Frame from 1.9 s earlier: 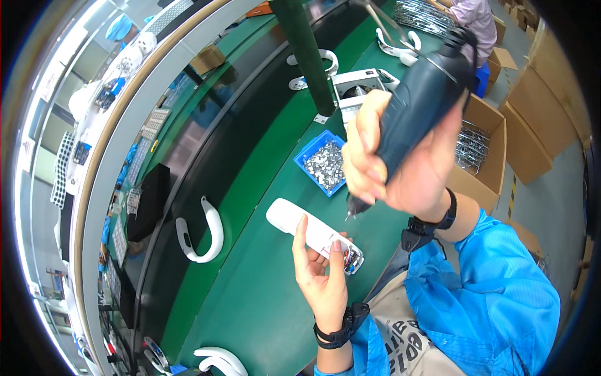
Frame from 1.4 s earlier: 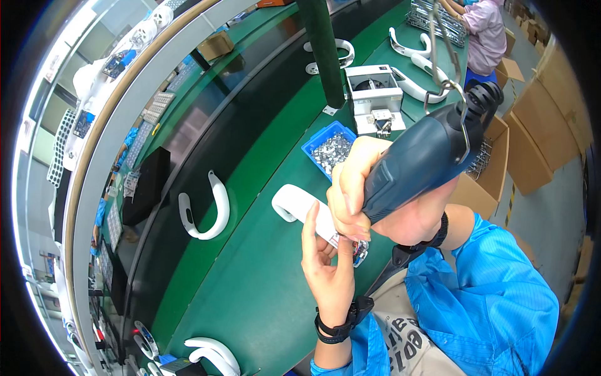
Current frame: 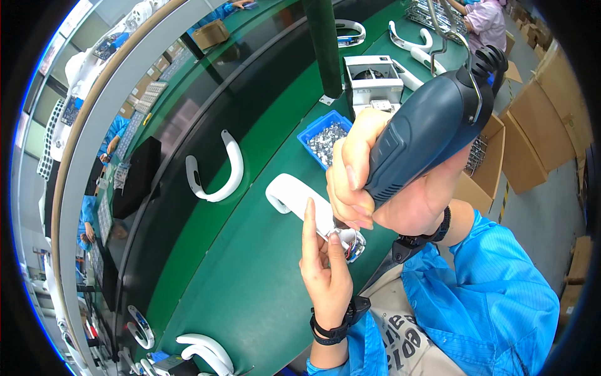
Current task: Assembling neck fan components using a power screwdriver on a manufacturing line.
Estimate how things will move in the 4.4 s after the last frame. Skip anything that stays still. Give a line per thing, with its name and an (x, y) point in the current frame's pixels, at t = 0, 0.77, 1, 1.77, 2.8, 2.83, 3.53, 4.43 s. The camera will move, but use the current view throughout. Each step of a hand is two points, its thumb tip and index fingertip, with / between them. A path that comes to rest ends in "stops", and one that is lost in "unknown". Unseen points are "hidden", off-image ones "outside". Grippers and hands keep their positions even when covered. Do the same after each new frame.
dark power screwdriver: (427, 133) (425, 131) (427, 132) (431, 135) (424, 158) (424, 157) (421, 166) (419, 162)
left hand: (334, 235)/(305, 203) (336, 233)/(310, 206) (336, 233)/(317, 210) (333, 235)/(326, 229) (328, 241)/(321, 237) stops
right hand: (497, 132)/(361, 179) (493, 130)/(368, 170) (493, 131)/(368, 170) (496, 132)/(380, 169) (493, 155)/(378, 190) (493, 154)/(377, 190) (489, 162)/(368, 199) (488, 161)/(375, 187)

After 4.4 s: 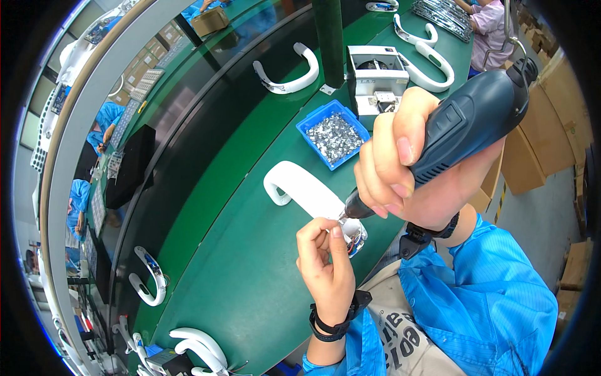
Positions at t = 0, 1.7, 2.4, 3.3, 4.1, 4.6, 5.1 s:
dark power screwdriver: (460, 127) (401, 111) (440, 116) (431, 153) (344, 181) (433, 152) (295, 113)
white U-shaped neck fan: (307, 189) (299, 189) (308, 193) (296, 203) (275, 239) (270, 275) (245, 268)
left hand: (336, 227)/(330, 223) (334, 233)/(318, 227) (339, 234)/(320, 227) (336, 250)/(316, 240) (288, 278)/(293, 256) (243, 303)/(295, 258) (232, 299)/(258, 250)
right hand: (524, 132)/(413, 153) (498, 109)/(343, 166) (505, 118)/(386, 151) (529, 223)/(332, 258) (463, 249)/(261, 305) (533, 183)/(416, 141) (294, 304)/(291, 286)

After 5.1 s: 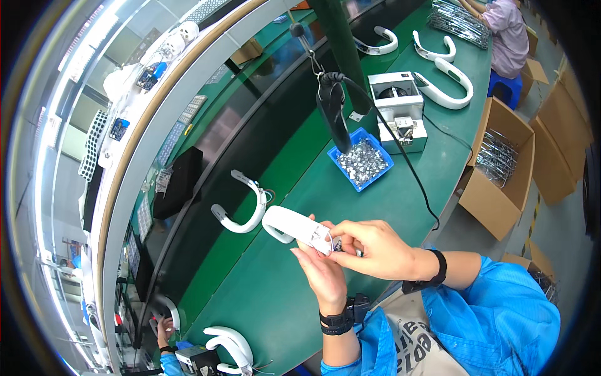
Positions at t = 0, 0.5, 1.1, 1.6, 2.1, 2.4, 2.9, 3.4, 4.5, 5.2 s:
white U-shaped neck fan: (299, 227) (286, 231) (283, 238) (282, 235) (280, 240) (279, 249) (277, 252) (275, 250) (267, 259) (274, 252)
left hand: (286, 251)/(308, 218) (311, 239)/(311, 222) (321, 245)/(310, 227) (309, 252)/(308, 226) (315, 254)/(305, 231) (303, 258)/(301, 231) (304, 262)/(297, 234) (306, 261)/(296, 235) (305, 264)/(292, 247) (283, 269)/(298, 249)
right hand: (336, 257)/(334, 242) (331, 256)/(337, 253) (333, 254)/(324, 247) (333, 250)/(325, 244) (339, 265)/(328, 258) (338, 272)/(322, 269) (337, 274)/(320, 268) (332, 273)/(319, 262) (332, 276)/(315, 269) (324, 277)/(313, 268)

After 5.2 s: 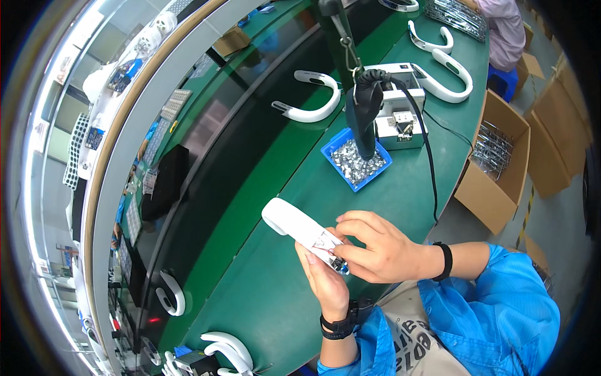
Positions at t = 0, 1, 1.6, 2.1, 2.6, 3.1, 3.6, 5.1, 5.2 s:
white U-shaped neck fan: (300, 227) (310, 92) stops
white U-shaped neck fan: (325, 111) (331, 104) (270, 152) (259, 288) (276, 281) (287, 273) (296, 259) (298, 241) (298, 241)
left hand: (303, 253)/(317, 229) (328, 115)/(327, 91) (255, 178)/(251, 161) (251, 286)/(249, 273) (268, 286)/(268, 263) (286, 275)/(301, 267) (301, 272)/(329, 257) (297, 248)/(320, 237) (299, 248)/(310, 230)
right hand: (351, 258)/(338, 248) (370, 228)/(366, 225) (373, 223)/(368, 221) (323, 264)/(308, 253) (323, 299)/(310, 286) (337, 295)/(326, 285) (344, 288)/(335, 274) (375, 165)/(370, 160) (377, 168)/(374, 163)

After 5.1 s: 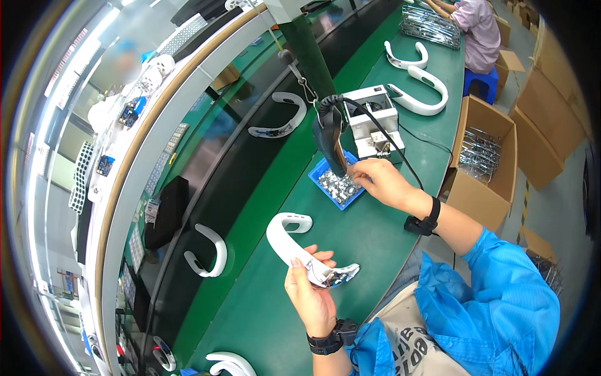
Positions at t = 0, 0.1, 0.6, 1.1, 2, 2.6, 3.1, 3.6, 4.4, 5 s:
dark power screwdriver: (330, 136) (330, 136) (330, 136) (330, 136) (374, 127) (385, 108) (385, 112) (382, 152) (322, 203) (330, 204)
white U-shaped neck fan: (292, 254) (292, 254) (309, 240) (307, 241) (311, 240) (307, 240) (308, 240) (318, 231) (334, 252) (347, 268)
left hand: (291, 260)/(311, 249) (293, 259)/(302, 244) (307, 253)/(296, 231) (310, 256)/(289, 233) (321, 254)/(293, 230) (318, 256)/(291, 233) (319, 254)/(292, 231) (330, 244)/(305, 221) (336, 252)/(318, 238) (331, 252)/(315, 235)
right hand: (358, 181)/(354, 177) (360, 184)/(357, 179) (333, 255)/(330, 250) (343, 257)/(330, 251) (372, 124)/(352, 119) (407, 92)/(368, 109) (408, 89)/(368, 114) (470, 116)/(329, 187) (338, 207)/(273, 217) (364, 209)/(296, 231)

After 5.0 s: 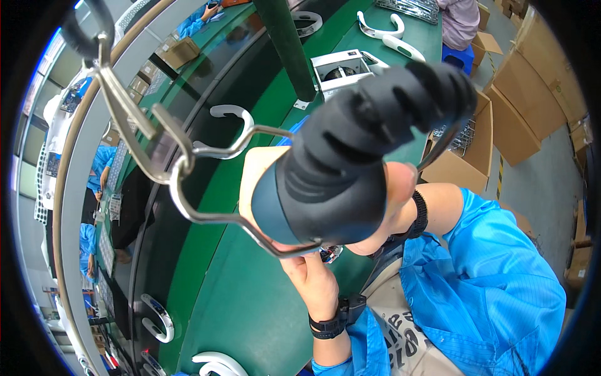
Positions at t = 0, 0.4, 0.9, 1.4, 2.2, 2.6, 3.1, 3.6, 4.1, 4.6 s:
dark power screwdriver: (315, 193) (382, 154) (359, 68) (392, 81) (383, 140) (379, 132) (346, 189) (311, 181) (363, 120) (300, 96)
white U-shaped neck fan: (327, 254) (285, 217) (282, 223) (294, 217) (288, 212) (289, 210) (269, 208) (275, 221) (266, 251) (272, 231)
left hand: (308, 237)/(287, 217) (305, 233)/(277, 212) (317, 226)/(264, 213) (329, 222)/(275, 207) (333, 225)/(280, 206) (334, 223)/(282, 205) (329, 225)/(274, 214) (325, 233)/(278, 221) (275, 276)/(253, 239) (282, 244)/(256, 224)
right hand: (383, 208)/(267, 229) (482, 129)/(330, 182) (390, 48)/(343, 68) (444, 55)/(370, 77) (478, 121)/(326, 169) (467, 109)/(328, 151) (350, 218)/(279, 249) (414, 167)/(258, 234) (372, 121)/(342, 97) (315, 246)/(315, 242)

